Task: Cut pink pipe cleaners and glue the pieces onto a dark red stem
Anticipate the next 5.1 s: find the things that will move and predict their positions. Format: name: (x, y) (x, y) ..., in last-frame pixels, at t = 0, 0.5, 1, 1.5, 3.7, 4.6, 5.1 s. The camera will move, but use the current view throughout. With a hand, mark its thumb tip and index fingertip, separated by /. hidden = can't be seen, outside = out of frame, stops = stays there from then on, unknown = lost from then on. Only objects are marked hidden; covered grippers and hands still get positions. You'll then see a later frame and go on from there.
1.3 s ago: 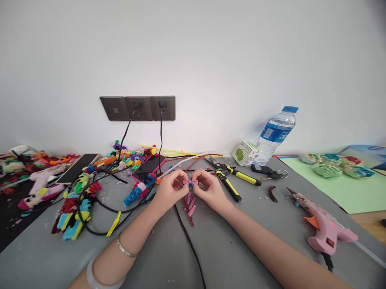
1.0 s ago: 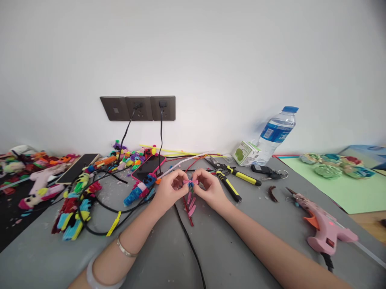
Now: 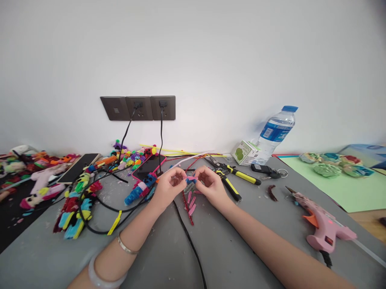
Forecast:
short pink pipe cleaner piece: (191, 178) (189, 174) (189, 174) (189, 173) (189, 171) (185, 167) (185, 168)
pink hot glue gun: (322, 220) (322, 220) (322, 220) (322, 220) hidden (268, 139) (223, 166)
left hand: (187, 181)/(186, 179) (187, 177)/(185, 173) (184, 176)/(187, 174) (184, 177)/(187, 175) (181, 175)/(184, 174) (180, 172)/(180, 170) (178, 171)/(180, 170)
right hand: (194, 181)/(196, 179) (193, 177)/(194, 177) (194, 174)/(195, 175) (195, 173)/(195, 174) unknown

